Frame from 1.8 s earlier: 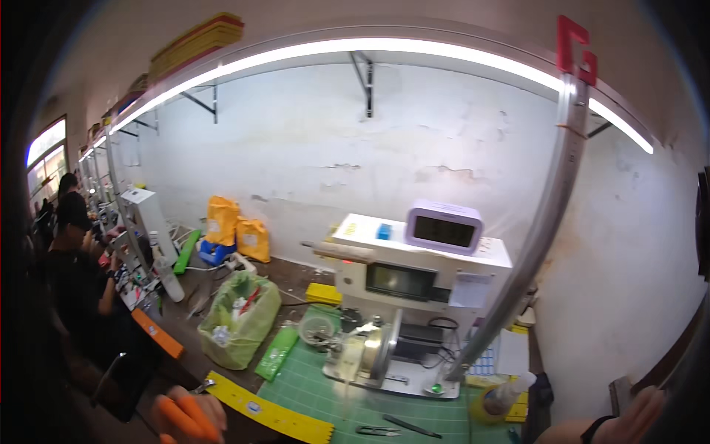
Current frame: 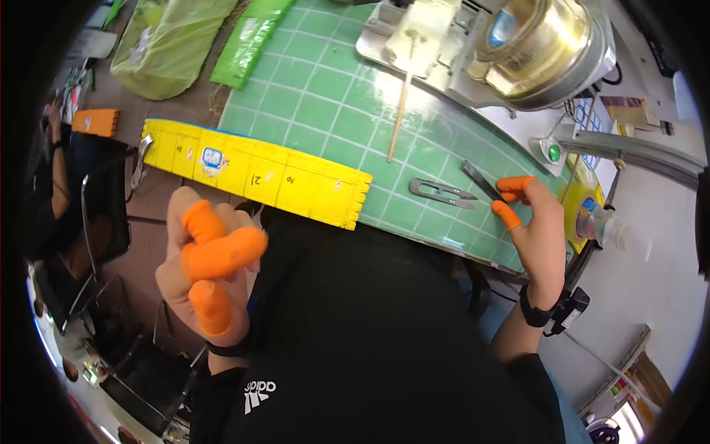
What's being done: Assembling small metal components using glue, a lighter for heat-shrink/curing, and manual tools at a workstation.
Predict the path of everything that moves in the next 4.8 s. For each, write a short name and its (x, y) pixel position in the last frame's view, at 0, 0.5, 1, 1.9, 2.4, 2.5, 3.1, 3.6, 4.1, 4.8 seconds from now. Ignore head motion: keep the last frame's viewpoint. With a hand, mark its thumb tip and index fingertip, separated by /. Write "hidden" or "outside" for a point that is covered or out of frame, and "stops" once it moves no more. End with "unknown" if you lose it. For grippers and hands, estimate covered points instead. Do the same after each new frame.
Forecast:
metal thread snips: (442, 193) (442, 193) (442, 193) (442, 193) (442, 193) (442, 193) (455, 193) (470, 217) (501, 245) (458, 40)
left hand: (200, 290)/(233, 241) (310, 322)/(335, 264) (453, 286)/(440, 260) (424, 305)/(388, 253) outside outside outside outside outside outside
right hand: (503, 210)/(510, 187) (509, 229)/(497, 194) (475, 289)/(503, 191) (409, 254)/(418, 211) (473, 218)/(481, 186) (462, 218)/(469, 186) (467, 218)/(468, 195) (473, 221)/(492, 188) (486, 250)/(499, 232) (485, 59)/(396, 46)

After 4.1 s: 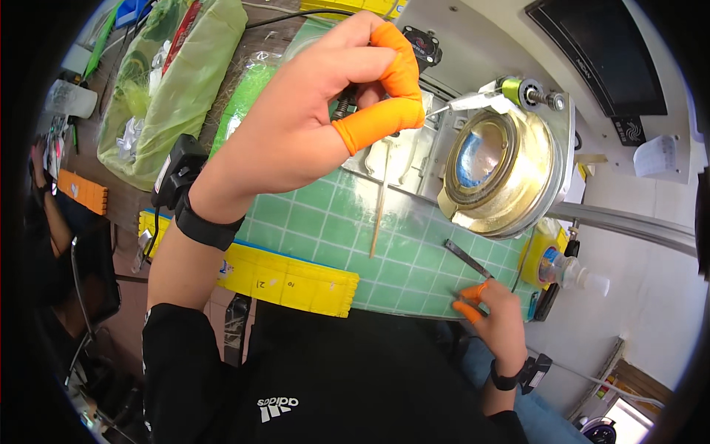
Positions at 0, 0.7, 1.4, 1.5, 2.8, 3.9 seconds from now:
metal thread snips: (470, 304) (428, 187) (420, 159) (421, 160) (456, 278) (461, 327)
left hand: (409, 119)/(399, 115) (411, 122)/(402, 114) (403, 125)/(398, 116) (403, 125)/(398, 116) (254, 93)/(251, 81) (341, 392)/(334, 215)
right hand: (458, 309)/(468, 293) (451, 187)/(380, 207) (449, 163)/(396, 171) (450, 163)/(397, 168) (441, 281)/(442, 269) (402, 348)/(432, 295)

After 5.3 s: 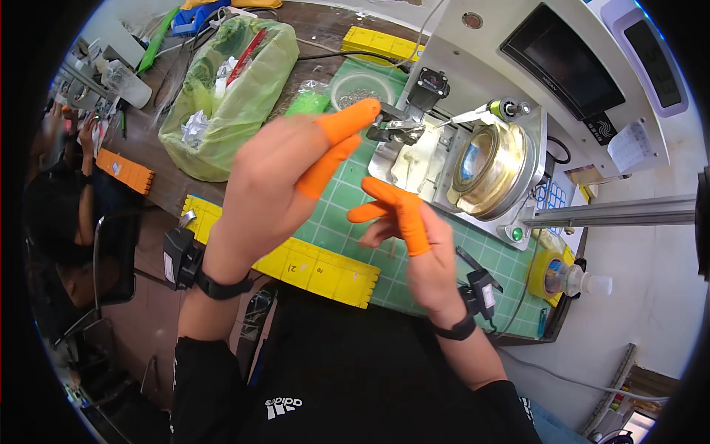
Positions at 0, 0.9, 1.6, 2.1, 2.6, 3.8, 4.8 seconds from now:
white glue bottle with green nozzle: (596, 284) (596, 284) (596, 284) (596, 284) (596, 284) (655, 268) (563, 156)
left hand: (347, 148)/(356, 109) (374, 142)/(398, 111) (399, 158)/(401, 144) (414, 141)/(418, 125) (397, 162)/(409, 150) (415, 164)/(419, 151) (423, 166)/(427, 149)
right hand: (408, 206)/(372, 185) (426, 152)/(430, 139) (430, 149)/(433, 137) (427, 149)/(430, 139) (406, 177)/(399, 168) (672, 311)/(674, 239) (602, 162)/(583, 125)

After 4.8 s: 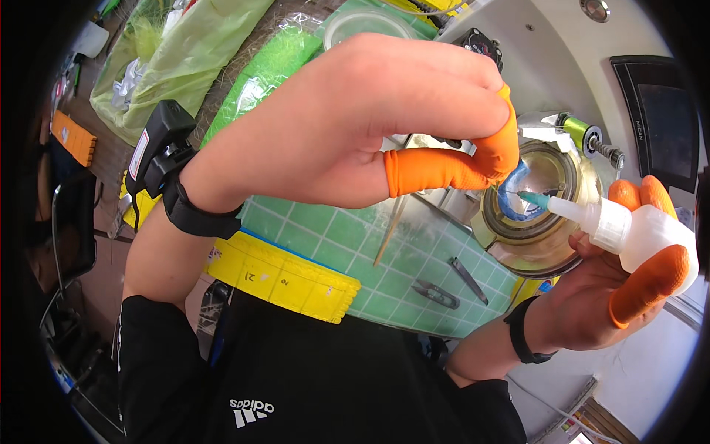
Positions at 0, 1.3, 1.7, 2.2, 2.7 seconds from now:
white glue bottle with green nozzle: (635, 233) (630, 227) (553, 340) (503, 329) (509, 316)
left hand: (465, 185)/(481, 164) (458, 188)/(474, 161) (427, 134)/(451, 122) (337, 51)/(368, 32) (349, 16)/outside
right hand: (670, 272)/(650, 190) (661, 251)/(638, 173) (585, 377)/(588, 303) (505, 330)/(511, 336) (515, 330)/(525, 327)

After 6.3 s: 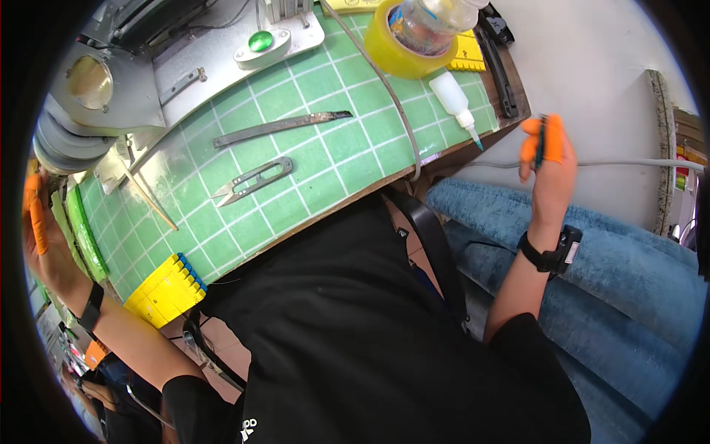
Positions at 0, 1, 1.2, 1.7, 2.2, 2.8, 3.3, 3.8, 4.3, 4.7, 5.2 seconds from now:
white glue bottle with green nozzle: (451, 98) (615, 15) hidden outside outside hidden hidden hidden hidden hidden outside
teal lighter: (540, 142) (476, 95) stops
right hand: (543, 125)/(524, 125) (601, 18)/outside unknown

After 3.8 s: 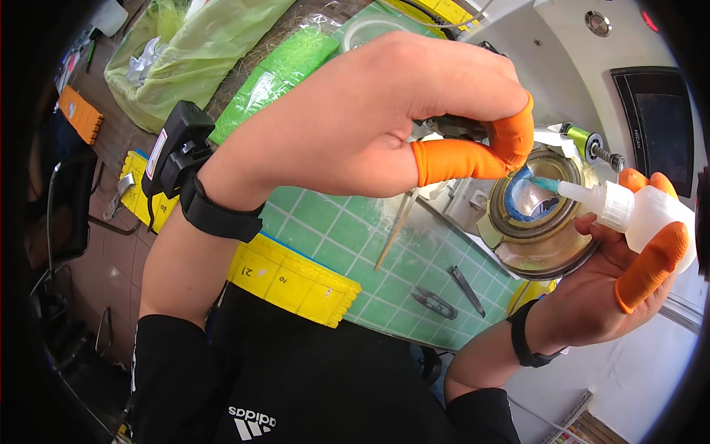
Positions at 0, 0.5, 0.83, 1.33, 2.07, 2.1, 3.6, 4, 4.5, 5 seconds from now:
white glue bottle with green nozzle: (647, 220) (577, 339) (613, 359) (580, 335) (580, 335) (580, 335) hidden hidden hidden hidden
dark metal scalpel: (467, 291) (467, 291) (467, 291) (467, 291) (515, 353) (525, 365) (642, 259) (617, 219) (613, 225) (644, 237)
right hand: (669, 248)/(658, 181) (563, 377)/(588, 303) (612, 363)/(614, 352) (586, 362)/(590, 352) (494, 356)/(507, 344) (505, 365)/(518, 353) (654, 276)/(661, 238) (570, 209)/(597, 167) (565, 223)/(597, 172) (601, 237)/(622, 200)

